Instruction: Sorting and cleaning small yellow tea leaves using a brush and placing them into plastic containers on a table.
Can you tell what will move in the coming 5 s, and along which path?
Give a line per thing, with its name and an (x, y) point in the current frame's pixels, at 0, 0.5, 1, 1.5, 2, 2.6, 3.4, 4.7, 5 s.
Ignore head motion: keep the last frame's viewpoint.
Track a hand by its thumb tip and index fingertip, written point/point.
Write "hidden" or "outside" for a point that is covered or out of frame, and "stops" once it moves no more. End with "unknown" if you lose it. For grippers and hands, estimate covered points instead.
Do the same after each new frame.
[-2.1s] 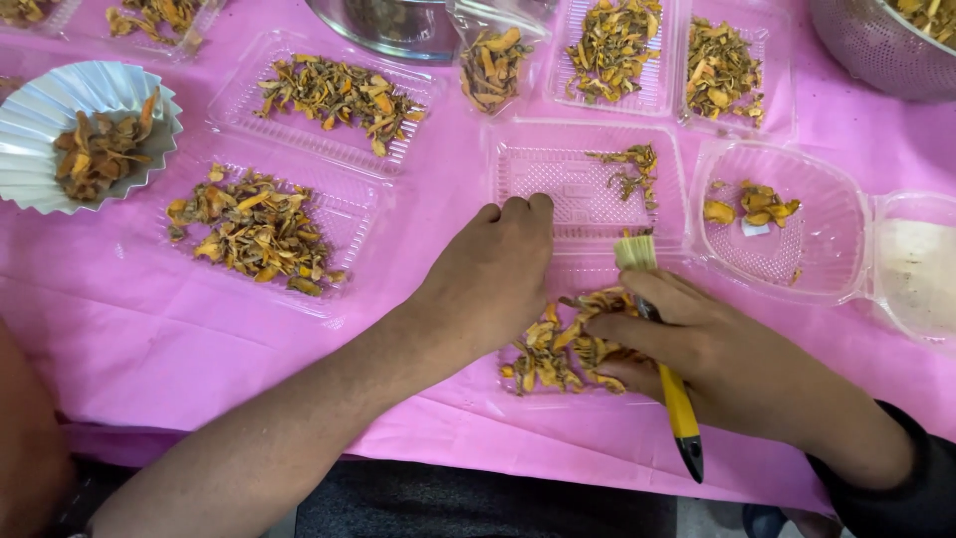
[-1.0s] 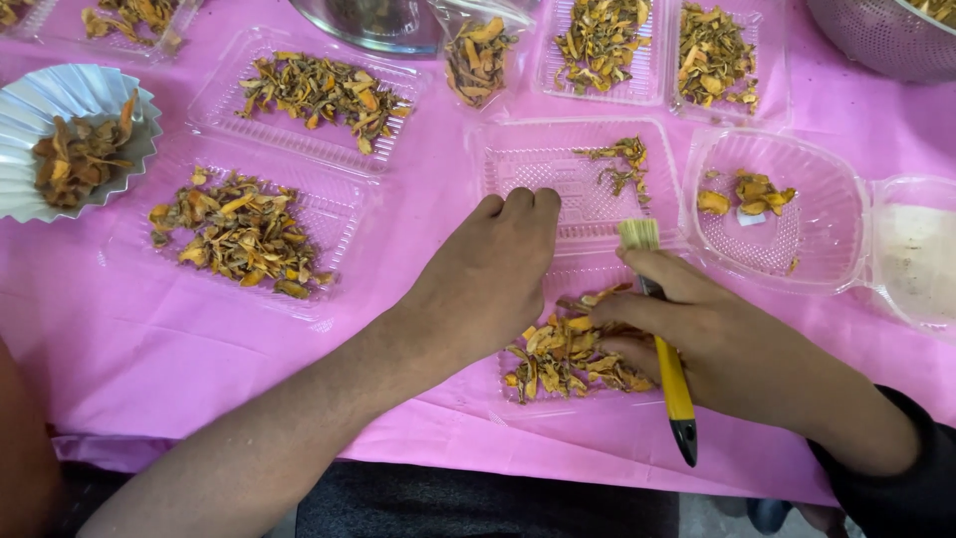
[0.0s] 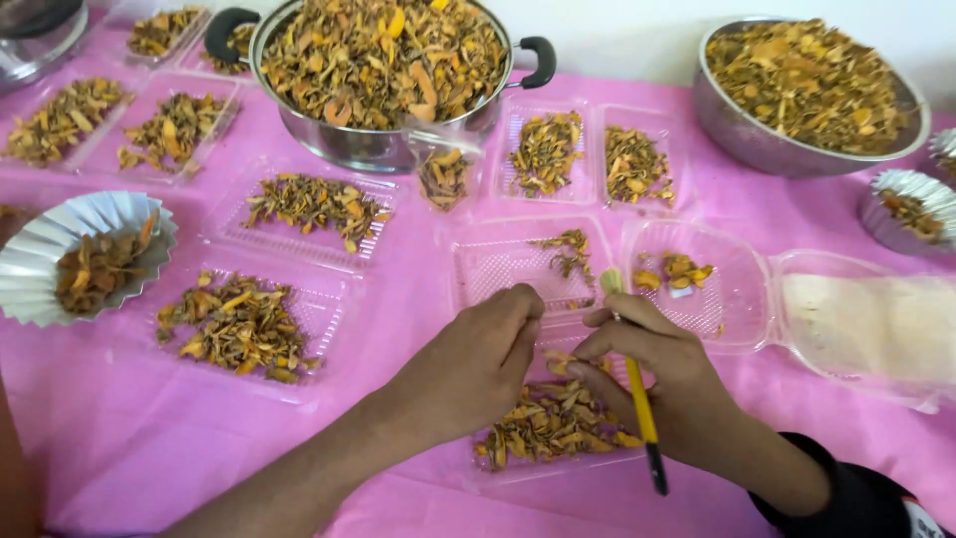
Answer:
yellow-handled paintbrush: (636, 381) (644, 379) (644, 391) (673, 392) (663, 422) (656, 435) (645, 367) (706, 411) (696, 409)
small yellow dried leaf piece: (559, 362) (577, 344) (564, 342) (552, 324) (548, 318) (540, 311) (564, 333) (561, 322) (557, 313)
left hand: (535, 324)/(535, 341) (566, 344)/(567, 362) (557, 360)/(549, 364) (540, 357)/(529, 354) (541, 350)/(527, 352) (543, 321)/(518, 339) (550, 358)/(548, 359) (555, 336)/(546, 353) (551, 325)/(533, 348)
right hand: (572, 369)/(578, 366) (573, 368)/(584, 370) (578, 363)/(562, 352) (646, 371)/(625, 331) (632, 388)/(612, 379) (624, 401)/(602, 384) (603, 354)/(594, 317) (660, 365)/(648, 352) (648, 369)/(637, 350)

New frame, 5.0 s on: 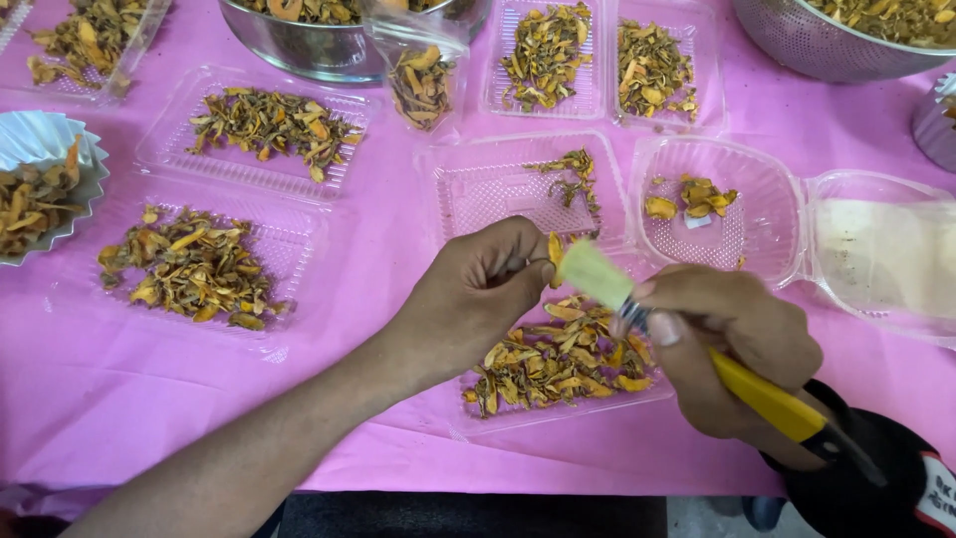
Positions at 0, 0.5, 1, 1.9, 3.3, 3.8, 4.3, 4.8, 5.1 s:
yellow-handled paintbrush: (719, 363) (698, 294) (785, 196) (653, 312) (638, 479) (661, 515) (629, 500) (618, 497) outside
small yellow dried leaf piece: (556, 251) (571, 276) hidden hidden hidden hidden hidden hidden hidden
slender orange dried leaf piece: hidden hidden hidden (570, 301) (515, 255) (516, 371) (557, 439) (545, 436) (526, 395)
left hand: (548, 265)/(527, 292) (562, 285)/(551, 306) (552, 319)/(538, 329) (556, 297)/(553, 309) (496, 282)/(497, 278) (501, 372)/(505, 384) (537, 437)/(549, 452) (537, 449)/(525, 464) (511, 420)/(500, 429)
right hand: (662, 316)/(650, 294) (648, 260)/(620, 228) (732, 196)/(737, 192) (585, 305)/(585, 294) (595, 459)/(592, 450) (610, 461)/(585, 438) (557, 462)/(559, 467) (549, 459)/(550, 466) (708, 500)/(695, 443)

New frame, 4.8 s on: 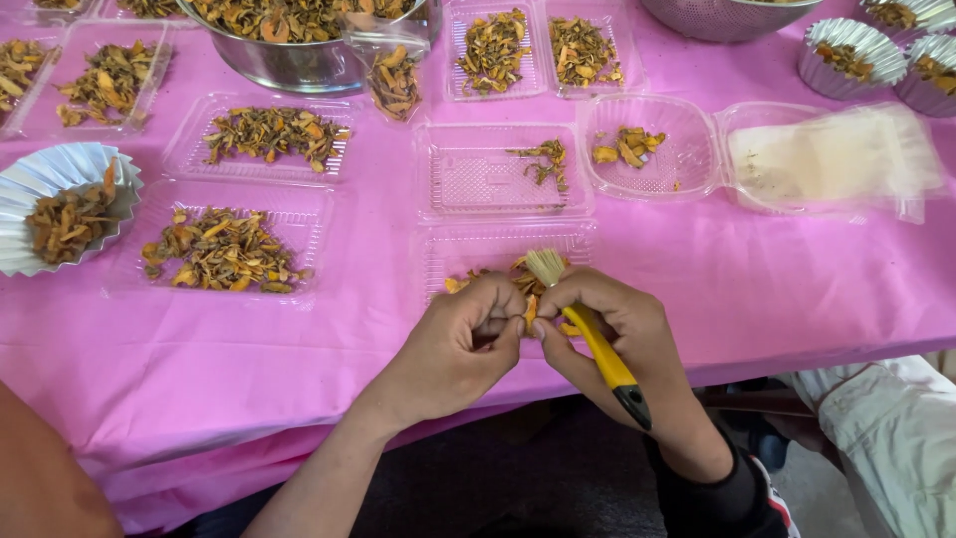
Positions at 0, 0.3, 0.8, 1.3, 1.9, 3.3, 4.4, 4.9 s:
yellow-handled paintbrush: (592, 338) (656, 344) (615, 388) (624, 401) (609, 388) (581, 313) (575, 401) (613, 388)
slender orange dried leaf piece: (530, 311) (513, 293) (512, 294) (510, 291) (508, 299) (520, 304) (496, 292) (500, 298)
left hand: (527, 327)/(520, 338) (505, 319)/(496, 319) (510, 310)/(500, 319) (504, 313)/(494, 321) (505, 316)/(491, 322) (511, 329)/(511, 328) (497, 321)/(487, 328) (494, 318)/(487, 328)
right hand: (536, 326)/(537, 325) (641, 291)/(631, 266) (600, 354)/(577, 326) (624, 369)/(609, 350) (606, 349)/(587, 343) (521, 308)/(526, 309) (560, 377)/(553, 363) (590, 336)/(576, 335)

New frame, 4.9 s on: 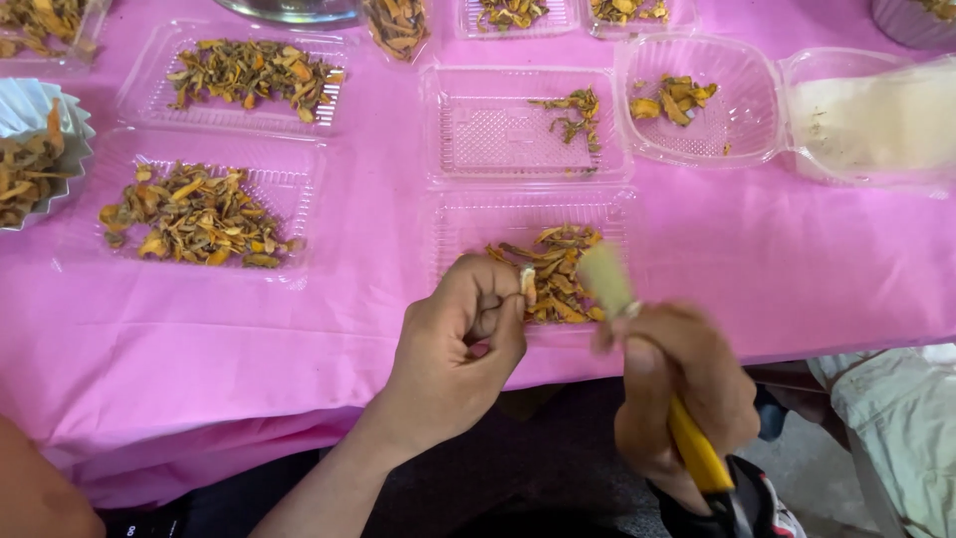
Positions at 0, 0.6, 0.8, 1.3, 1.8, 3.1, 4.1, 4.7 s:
yellow-handled paintbrush: (671, 403) (807, 125) (745, 110) (530, 285) (565, 259) (503, 272) (511, 302) (584, 402)
left hand: (519, 307)/(512, 320) (447, 283)/(453, 265) (461, 290)/(457, 254) (450, 293)/(469, 290) (457, 292)/(469, 283) (453, 287)/(467, 289) (455, 292)/(438, 312) (449, 286)/(434, 311)
right hand: (645, 339)/(623, 334) (731, 102)/(738, 108) (711, 82)/(691, 82) (484, 286)/(490, 293) (517, 257)/(514, 254) (462, 272)/(480, 281) (459, 287)/(463, 289) (541, 366)/(518, 340)

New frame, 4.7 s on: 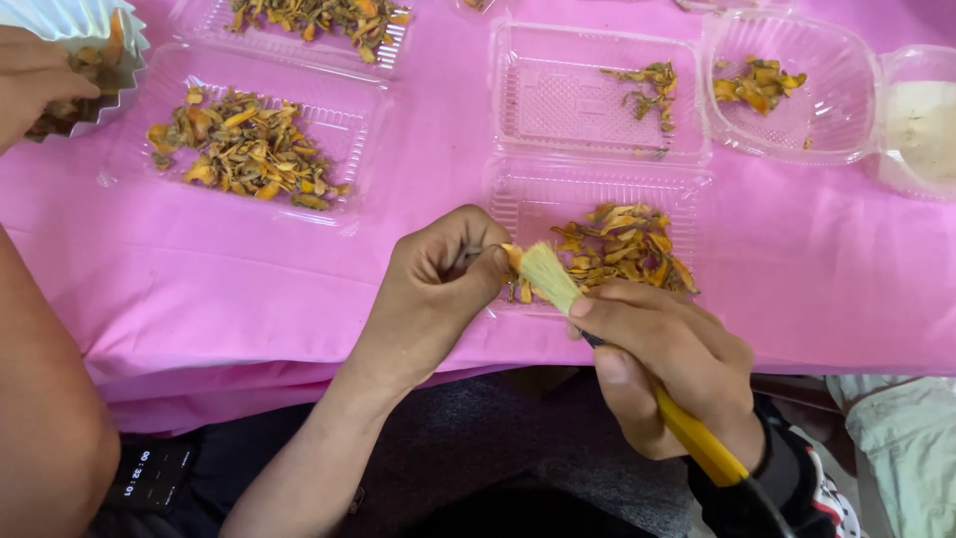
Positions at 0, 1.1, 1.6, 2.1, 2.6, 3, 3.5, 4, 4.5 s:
yellow-handled paintbrush: (654, 389) (604, 288) (602, 287) (729, 341) (652, 390) (656, 381) (665, 389) (672, 398) (658, 279)
pale yellow oval dried leaf piece: (512, 257) (520, 260) (534, 249) (530, 243) (534, 243) (540, 247) (536, 252) (539, 256) (553, 282)
left hand: (510, 251)/(495, 276) (516, 263)/(517, 268) (530, 284)/(544, 293) (521, 268)/(528, 277) (527, 274)/(538, 272) (524, 275)/(534, 281) (525, 275)/(543, 278) (530, 279)/(555, 271) (541, 300)/(545, 314)
right hand: (612, 346)/(585, 316) (533, 274)/(527, 256) (523, 267)/(537, 213) (747, 315)/(712, 256) (607, 333)/(575, 332) (664, 359)/(650, 304) (664, 357)/(625, 321) (647, 345)/(597, 331) (566, 268)/(590, 228)

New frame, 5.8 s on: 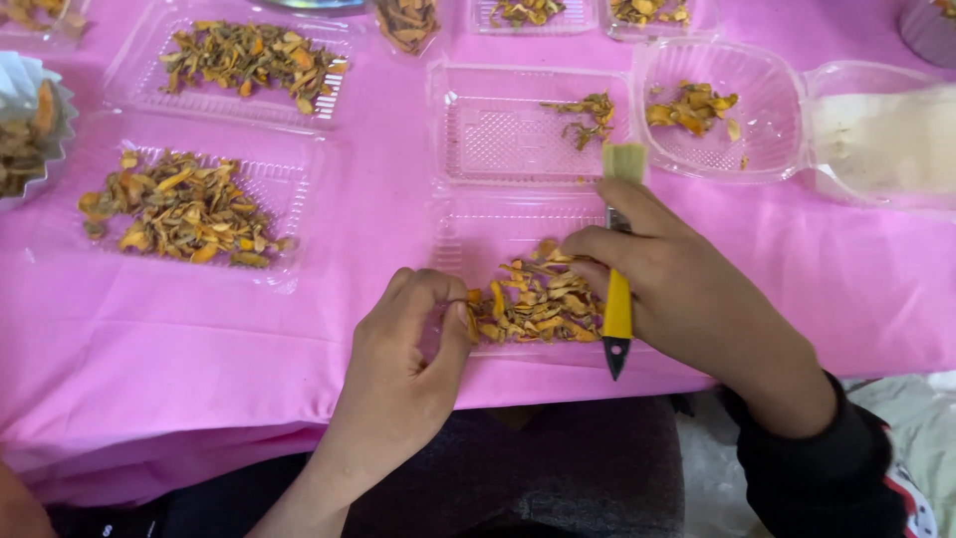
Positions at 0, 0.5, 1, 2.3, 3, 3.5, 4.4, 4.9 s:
yellow-handled paintbrush: (618, 265) (636, 302) (637, 348) (612, 424) (608, 416) (574, 425) (605, 321) (599, 329)
small orange-yellow dried leaf piece: hidden hidden hidden (500, 266) (506, 267) (500, 265) (518, 334) (530, 314)
left hand: (459, 311)/(468, 316) (487, 291)/(489, 317) (529, 316)/(541, 331) (496, 291)/(498, 305) (498, 290)/(491, 312) (489, 298)/(478, 317) (507, 331)/(500, 356) (517, 323)/(526, 328)
right hand: (571, 274)/(560, 255) (580, 288)/(579, 265) (582, 323)/(570, 321) (591, 365)/(553, 355) (598, 379)/(582, 352) (565, 374)/(536, 359) (533, 323)/(533, 303) (530, 334)/(532, 339)

